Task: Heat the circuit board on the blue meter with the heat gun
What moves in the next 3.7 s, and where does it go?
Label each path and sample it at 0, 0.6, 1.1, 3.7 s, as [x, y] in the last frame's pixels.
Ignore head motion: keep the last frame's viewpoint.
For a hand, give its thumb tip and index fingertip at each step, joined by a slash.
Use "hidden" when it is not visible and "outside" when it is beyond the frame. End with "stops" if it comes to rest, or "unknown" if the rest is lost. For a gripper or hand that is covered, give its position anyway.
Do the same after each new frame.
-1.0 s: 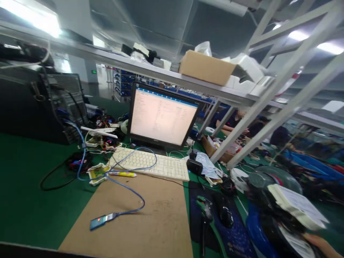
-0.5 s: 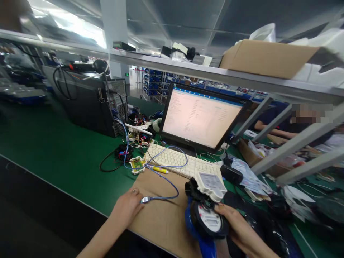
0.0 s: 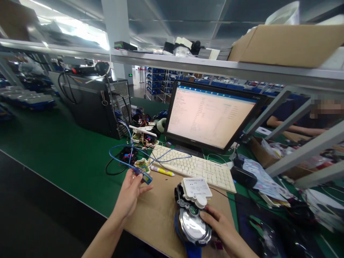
blue USB probe with cable: [144, 176] [150, 170] [181, 171] [181, 177]
left hand: [146, 173]/[141, 169] [162, 174]/[151, 163] [192, 176]/[187, 161] [188, 183]/[190, 169]
right hand: [198, 209]/[194, 207] [209, 212]/[214, 183] [201, 206]/[208, 173] unknown

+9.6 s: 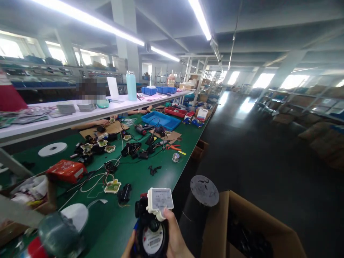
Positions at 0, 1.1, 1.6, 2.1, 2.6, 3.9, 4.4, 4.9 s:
blue water meter: [152, 237] [160, 167] [157, 169] [158, 168] [155, 186] [158, 185] hidden hidden
orange-handled cutter: [173, 148] [173, 147] [176, 145] [168, 159] [178, 146] [178, 150] stops
circuit board in white housing: [160, 201] [171, 169] [171, 169] [171, 169] [171, 169] [147, 125] [139, 131] [133, 136]
left hand: [135, 228]/[149, 219] [163, 171]/[150, 174] [161, 175]/[148, 176] [161, 175]/[148, 174] [160, 185]/[145, 196] [164, 191]/[151, 195] unknown
right hand: [164, 208]/[155, 201] [176, 147]/[176, 148] [180, 144]/[180, 144] [173, 155]/[174, 157] [180, 144]/[180, 145] [143, 115]/[141, 115] unknown

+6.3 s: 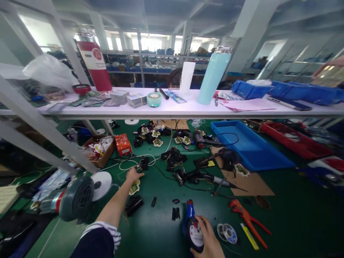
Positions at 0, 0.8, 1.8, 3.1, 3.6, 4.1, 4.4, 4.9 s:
blue water meter: [193, 229] [205, 233] [206, 239] stops
circuit board in white housing: [134, 187] [169, 202] [208, 214] [206, 203] [211, 206] [213, 209] [215, 212] [216, 212]
gray and red heat gun: [199, 140] [199, 140] [199, 140] [200, 141] [223, 156] [276, 191] [272, 191] [267, 191]
left hand: [141, 171]/[138, 169] [171, 178]/[166, 182] [199, 185]/[197, 190] [215, 198]/[213, 203] [212, 199]/[209, 199] [212, 200]/[211, 202] [213, 201]/[213, 202] [215, 202]/[213, 202]
right hand: [199, 252]/[195, 218] [217, 242]/[211, 217] unknown

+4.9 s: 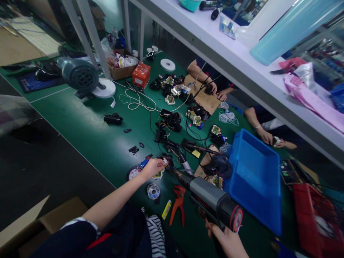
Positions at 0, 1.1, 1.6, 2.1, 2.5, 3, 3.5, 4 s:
gray and red heat gun: [212, 200] [206, 198] [206, 197] [206, 198] [209, 199] [207, 199] [204, 198] [208, 201]
left hand: [165, 167]/[164, 167] [166, 167]/[165, 167] [166, 167]/[165, 167] [166, 167]/[165, 167] [166, 166]/[165, 167] [166, 166]/[164, 167] [166, 166]/[165, 167] [150, 162]/[153, 166]
right hand: [210, 226]/[208, 229] [203, 223]/[201, 226] [204, 221]/[203, 226] [205, 224]/[204, 227] [208, 222]/[206, 225] [206, 223]/[203, 227] [203, 221]/[202, 226] [207, 228]/[206, 232]

